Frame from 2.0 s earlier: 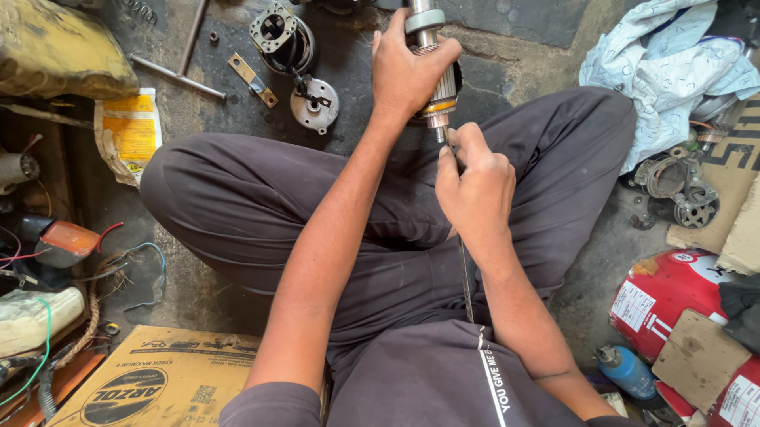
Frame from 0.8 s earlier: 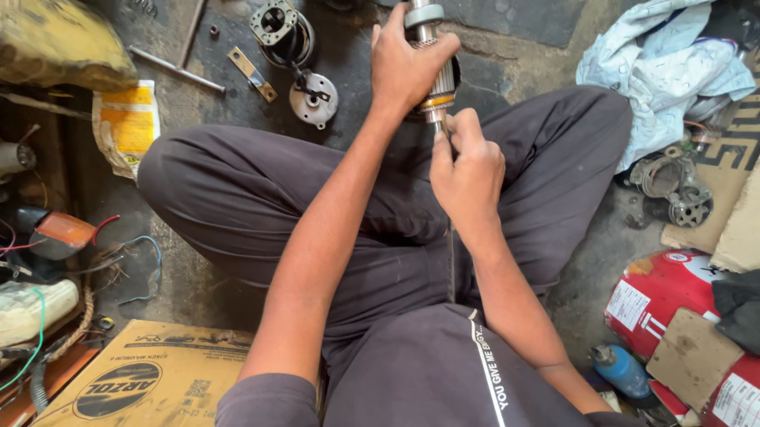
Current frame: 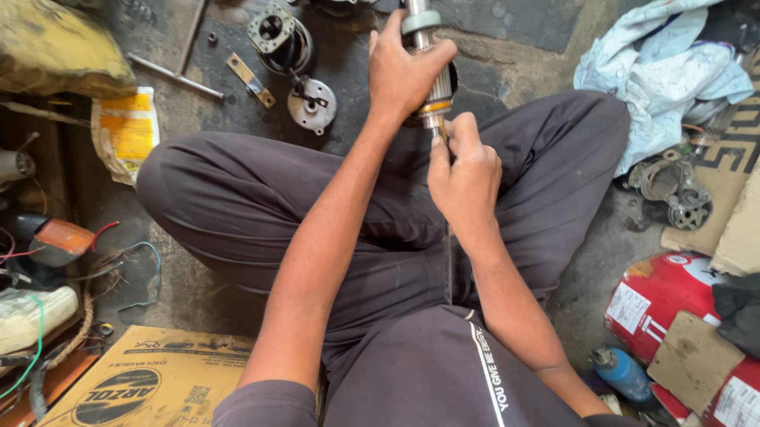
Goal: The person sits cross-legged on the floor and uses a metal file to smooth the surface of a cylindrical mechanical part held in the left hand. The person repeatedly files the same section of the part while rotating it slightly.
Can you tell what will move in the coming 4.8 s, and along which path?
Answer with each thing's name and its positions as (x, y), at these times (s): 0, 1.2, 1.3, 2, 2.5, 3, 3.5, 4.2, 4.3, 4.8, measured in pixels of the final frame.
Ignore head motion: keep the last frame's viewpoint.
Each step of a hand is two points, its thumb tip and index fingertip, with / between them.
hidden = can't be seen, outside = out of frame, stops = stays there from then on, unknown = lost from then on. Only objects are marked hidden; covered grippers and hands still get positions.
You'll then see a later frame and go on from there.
thin flat metal file blade with yellow tip: (448, 219) (446, 219) (443, 224) (514, 179) (478, 229) (473, 229) (475, 229) (475, 229) (475, 227) (472, 221)
right hand: (442, 142)/(452, 139) (441, 142)/(451, 137) (441, 147)/(450, 144) (556, 111)/(602, 106) (457, 147)/(464, 125) (453, 153)/(458, 131) (460, 146)/(462, 128) (458, 149)/(465, 130) (461, 150)/(471, 131) (454, 143)/(457, 125)

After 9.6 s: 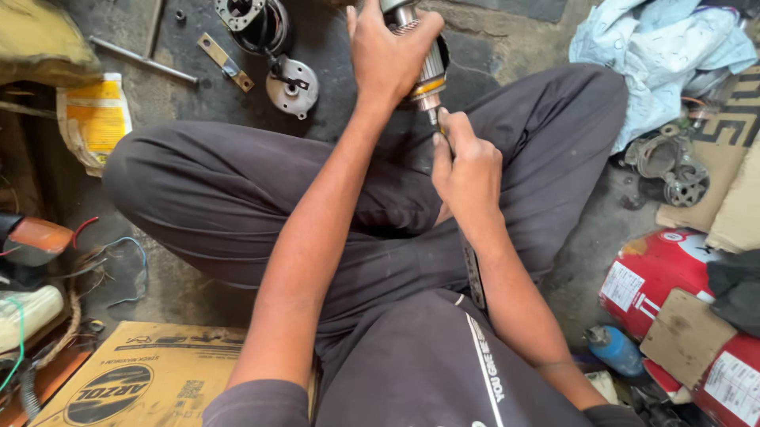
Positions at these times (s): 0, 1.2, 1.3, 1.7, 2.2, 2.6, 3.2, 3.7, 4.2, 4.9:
cylindrical metal motor armature: (408, 24) (424, 29) (422, 28) (426, 28) (424, 27) (425, 24) (424, 27) stops
thin flat metal file blade with yellow tip: (462, 213) (475, 221) (473, 221) (472, 222) (472, 214) (476, 216) (479, 208) (478, 205) (480, 207) (483, 211)
left hand: (438, 17)/(405, 10) (448, 25)/(429, 3) (448, 23)/(429, 1) (450, 20)/(429, 6) (449, 19)/(427, 5) (447, 20)/(426, 4) (450, 21)/(431, 8) (448, 21)/(429, 10) (448, 23)/(431, 14) (446, 20)/(432, 19)
right hand: (438, 134)/(442, 117) (449, 131)/(451, 128) (448, 131)/(451, 128) (453, 127)/(454, 129) (449, 122)/(454, 127) (453, 125)/(459, 126) (451, 121)/(456, 114) (449, 119)/(456, 106) (448, 120)/(454, 113) (451, 119)/(459, 119)

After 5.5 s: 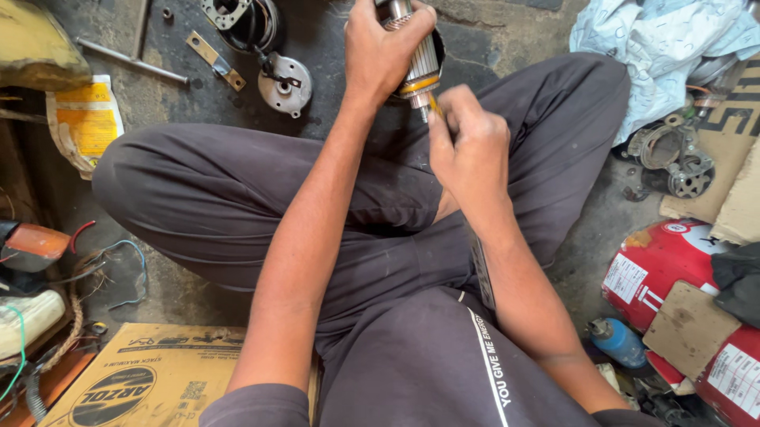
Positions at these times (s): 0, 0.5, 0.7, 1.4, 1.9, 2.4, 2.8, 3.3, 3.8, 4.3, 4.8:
left hand: (428, 8)/(415, 5) (426, 8)/(402, 5) (424, 3)/(403, 1) (424, 6)/(405, 6) (425, 4)/outside (429, 9)/outside (427, 6)/outside (430, 4)/outside outside (428, 6)/outside outside
right hand: (435, 110)/(445, 112) (437, 116)/(445, 119) (451, 111)/(458, 104) (436, 120)/(441, 117) (435, 113)/(444, 115) (438, 114)/(448, 118) (436, 110)/(446, 114) (437, 111)/(447, 117) (439, 114)/(450, 120) (458, 122)/(477, 100) (469, 136)/(470, 123)

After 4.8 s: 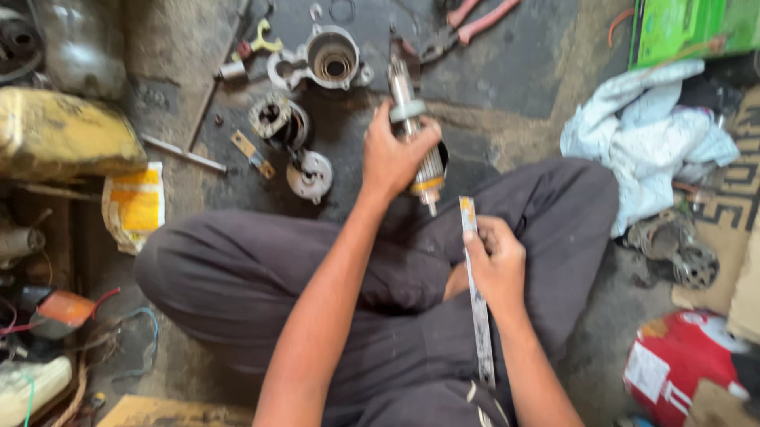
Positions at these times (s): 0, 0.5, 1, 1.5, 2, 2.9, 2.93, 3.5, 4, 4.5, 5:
thin flat metal file blade with yellow tip: (476, 294) (479, 290) (476, 298) (473, 286) (472, 292) (456, 287) (456, 289) (461, 292) stops
right hand: (468, 233)/(469, 221) (474, 235)/(485, 222) (452, 232)/(465, 203) (448, 225)/(455, 201) (445, 226)/(449, 204) (442, 220)/(447, 201) (442, 221)/(447, 202) (442, 225)/(448, 207) (442, 222)/(446, 202) stops

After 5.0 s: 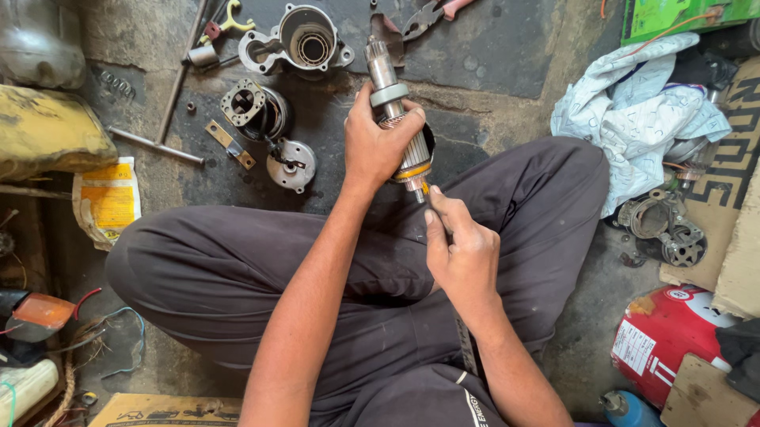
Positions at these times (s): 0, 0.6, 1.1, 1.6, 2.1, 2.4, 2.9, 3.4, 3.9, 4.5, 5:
thin flat metal file blade with yellow tip: (454, 282) (447, 285) (454, 290) (457, 291) (553, 250) (515, 221) (517, 216) (537, 213) (570, 247) (542, 233) (542, 218)
left hand: (418, 115)/(401, 98) (419, 116)/(400, 102) (422, 112)/(401, 98) (419, 117)/(401, 104) (420, 117)/(401, 99) (420, 114)/(400, 97) (420, 116)/(401, 99) (419, 114)/(399, 97) (423, 112)/(390, 84) (420, 115)/(400, 99) (421, 116)/(400, 100)
right hand: (432, 213)/(435, 193) (432, 214)/(435, 197) (434, 212)/(435, 196) (435, 221)/(436, 201) (488, 221)/(479, 209) (442, 198)/(440, 187) (440, 194)/(434, 185) (446, 202)/(429, 181) (495, 277)/(483, 267) (444, 201)/(448, 196) (430, 193)/(432, 186)

